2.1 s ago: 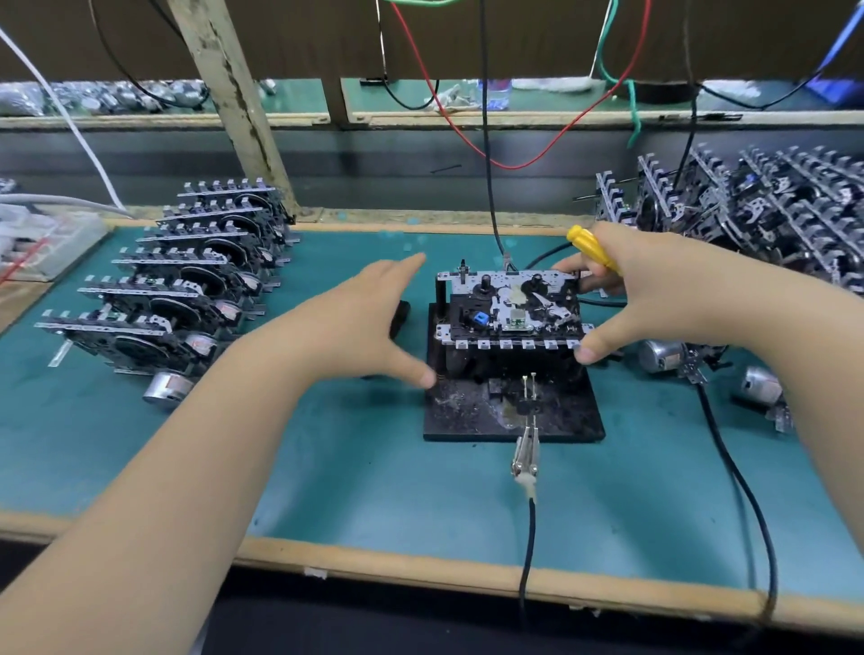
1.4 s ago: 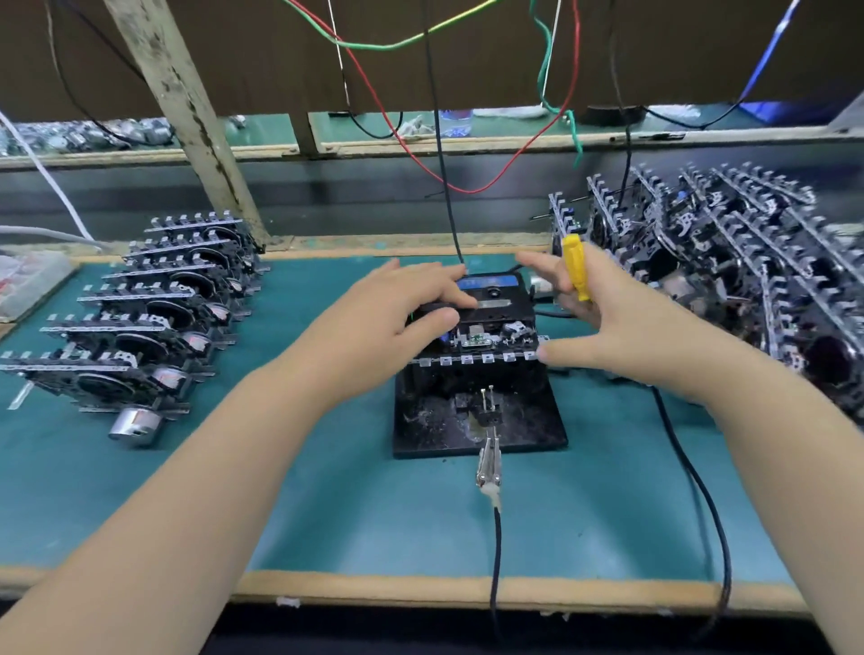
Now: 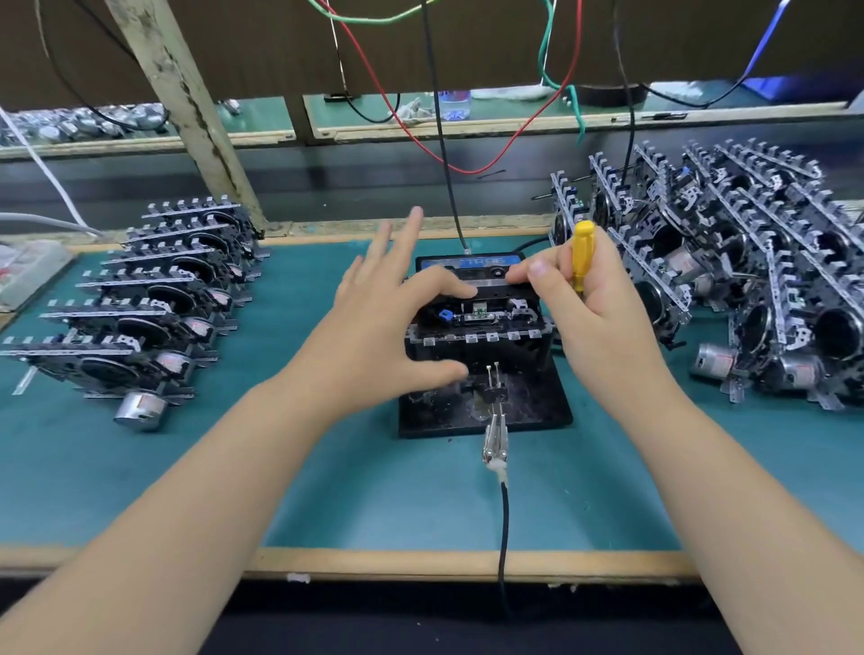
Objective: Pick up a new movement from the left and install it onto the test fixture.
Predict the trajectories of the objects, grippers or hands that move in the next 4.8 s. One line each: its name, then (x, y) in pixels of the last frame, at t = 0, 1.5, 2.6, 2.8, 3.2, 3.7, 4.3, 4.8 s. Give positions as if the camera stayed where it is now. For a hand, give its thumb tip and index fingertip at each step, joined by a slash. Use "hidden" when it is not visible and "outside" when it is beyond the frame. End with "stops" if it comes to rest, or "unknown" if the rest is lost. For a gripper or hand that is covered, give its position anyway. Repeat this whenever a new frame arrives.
yellow-handled screwdriver: (582, 257) (579, 223) (525, 204) (531, 198) (524, 199) (497, 194) (499, 186) (514, 191)
metal test probe with black cable: (495, 440) (486, 373) (492, 368) stops
left hand: (465, 372)/(469, 295) (519, 367)/(477, 291) (495, 363)/(475, 297) stops
right hand: (535, 261)/(554, 281) (556, 224)/(524, 235) (491, 227)/(514, 227) (494, 223)/(518, 224) (488, 225)/(515, 227) (461, 225)/(470, 155) (476, 206)/(490, 174) (485, 210)/(505, 182)

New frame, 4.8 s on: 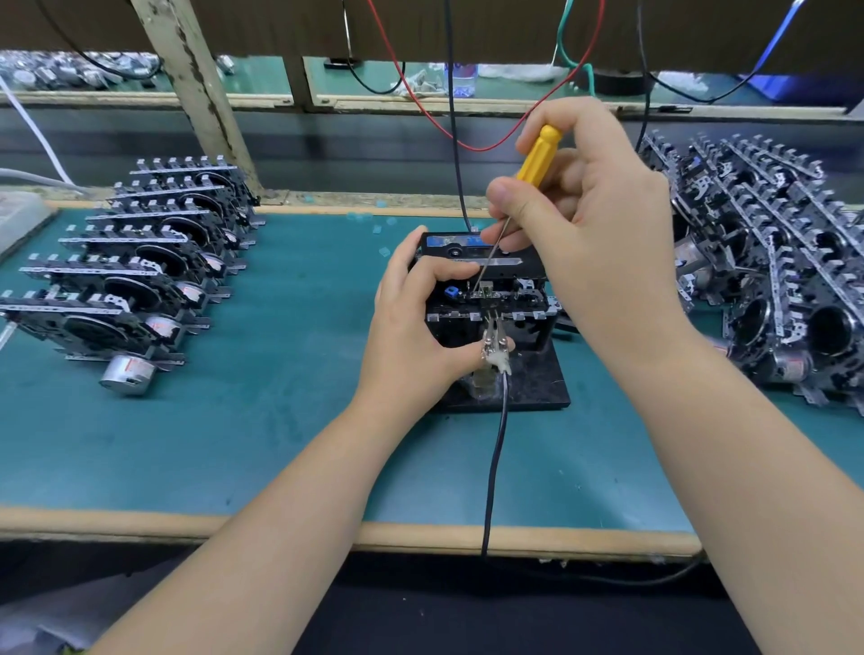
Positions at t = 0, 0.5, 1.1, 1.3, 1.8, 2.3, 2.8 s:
right hand: (502, 183)/(526, 154) (502, 180)/(521, 155) (504, 176)/(528, 150) (494, 189)/(516, 162) (499, 175)/(530, 150) (506, 175)/(537, 150) (523, 161)/(507, 140)

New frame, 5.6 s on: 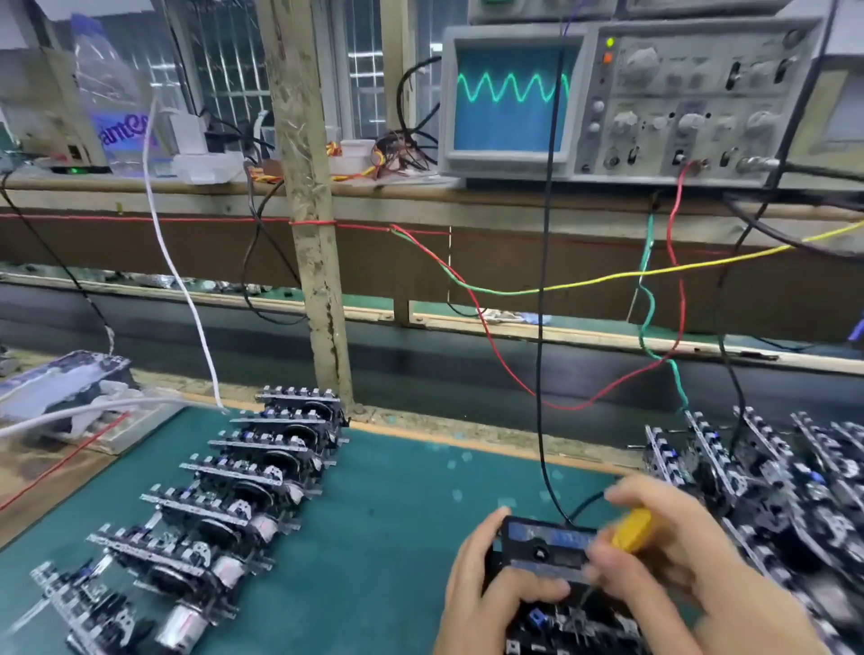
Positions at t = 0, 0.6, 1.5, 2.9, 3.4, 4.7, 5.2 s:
yellow-handled screwdriver: hidden (593, 513) (675, 633) outside outside outside outside
black cassette tape with blue label: hidden (563, 562) (585, 573) (583, 574) (586, 577) (587, 577) (603, 578)
cassette deck movement: hidden (573, 634) (584, 638) (584, 638) (589, 643) (587, 641) (601, 635)

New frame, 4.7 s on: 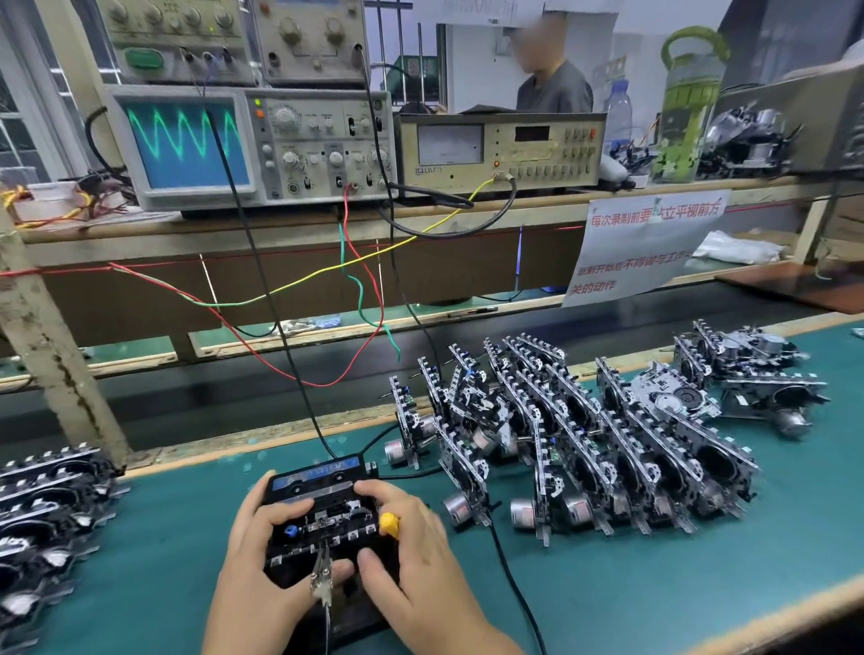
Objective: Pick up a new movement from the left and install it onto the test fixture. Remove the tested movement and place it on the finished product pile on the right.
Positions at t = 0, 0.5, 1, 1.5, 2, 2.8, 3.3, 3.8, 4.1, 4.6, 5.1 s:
yellow-handled screwdriver: (389, 527) (462, 477) (436, 454) (413, 469) (413, 462) (414, 457) (410, 464) (446, 448) (445, 451) (420, 462) (390, 454)
black cassette tape with blue label: (319, 483) (335, 480) hidden hidden hidden hidden hidden hidden (345, 475) (349, 480) (323, 481)
cassette deck movement: (324, 524) (339, 518) (278, 486) (243, 519) (249, 518) (253, 514) (252, 518) (245, 490) (345, 507) (349, 514) (329, 516)
metal test probe with black cable: (323, 578) (337, 653) stops
left hand: (357, 578)/(324, 507) (366, 514)/(345, 464) (269, 438)/(321, 433) (184, 462)/(281, 454) (233, 480)/(265, 422) (212, 475)/(282, 438) (229, 477)/(263, 429) (248, 464)/(271, 422) (378, 530)/(362, 429) (377, 539)/(364, 441) (280, 578)/(279, 443)
right hand: (361, 549)/(354, 511) (431, 479)/(433, 481) (430, 448)/(421, 452) (405, 461)/(398, 470) (405, 437)/(410, 476) (414, 448)/(409, 457) (410, 455)/(407, 463) (444, 437)/(445, 447) (435, 438)/(429, 452) (397, 503)/(388, 475) (377, 533)/(394, 472)

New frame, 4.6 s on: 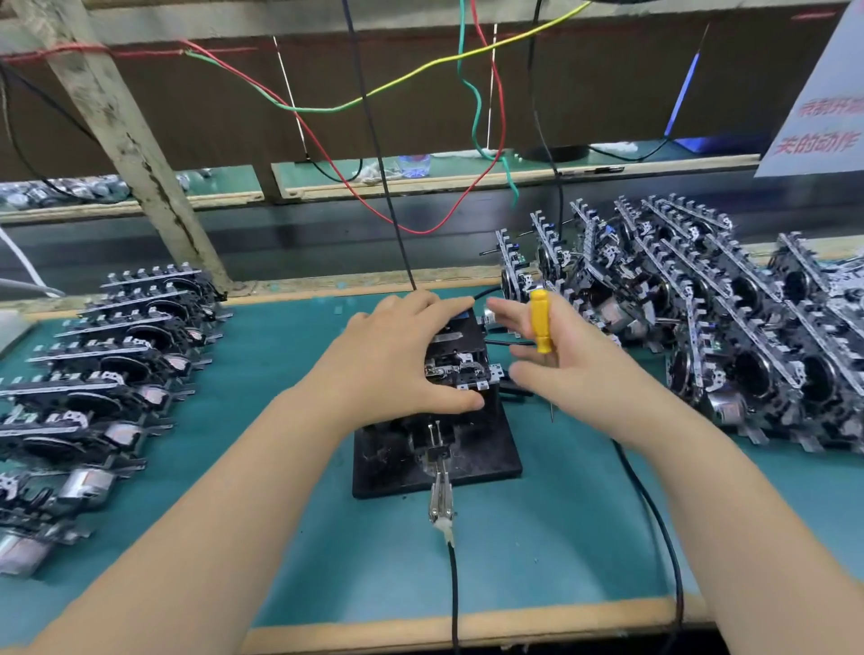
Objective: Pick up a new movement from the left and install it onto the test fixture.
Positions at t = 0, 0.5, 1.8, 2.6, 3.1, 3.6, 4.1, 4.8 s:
yellow-handled screwdriver: (541, 327) (505, 313) (506, 367) stops
black cassette tape with blue label: (454, 335) (425, 332) (414, 334) (418, 330) stops
cassette deck movement: (452, 370) (430, 369) (427, 372) stops
metal test probe with black cable: (441, 498) (441, 498) (433, 424) stops
left hand: (485, 400)/(472, 296) (380, 417)/(378, 285) (449, 432)/(430, 367) (452, 424)/(423, 357) (447, 428)/(427, 360) (446, 429)/(431, 363) (454, 430)/(432, 364) (456, 431)/(432, 360)
right hand: (507, 368)/(503, 336) (482, 394)/(508, 334) (471, 413)/(446, 358) (452, 410)/(456, 335) (451, 406)/(458, 335) (451, 405)/(458, 341) (455, 401)/(458, 343) (473, 393)/(457, 345)

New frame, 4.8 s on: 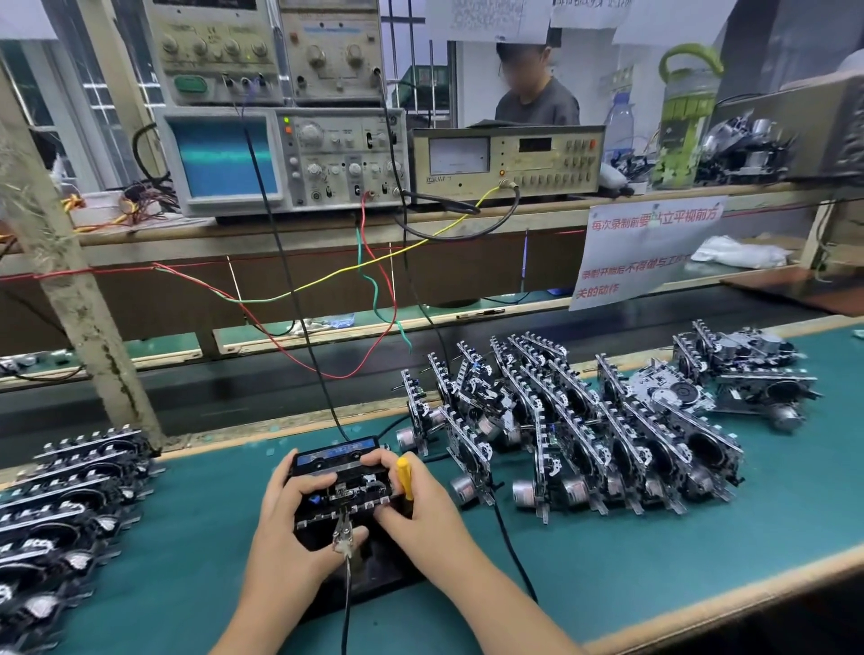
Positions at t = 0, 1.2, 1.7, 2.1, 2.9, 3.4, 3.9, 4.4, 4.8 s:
yellow-handled screwdriver: (405, 478) (409, 498) (407, 501) (400, 507) (401, 506) (402, 502) (405, 490) stops
metal test probe with black cable: (343, 537) (343, 537) (343, 537) (344, 538) (345, 537) (348, 535) (349, 536) (354, 558) (355, 534)
right hand: (382, 505)/(365, 465) (385, 518)/(389, 449) (390, 518)/(382, 458) (383, 524)/(372, 469) (383, 527)/(376, 488) (375, 532)/(374, 466) (376, 519)/(375, 460) (374, 509)/(367, 457) (377, 515)/(369, 470)

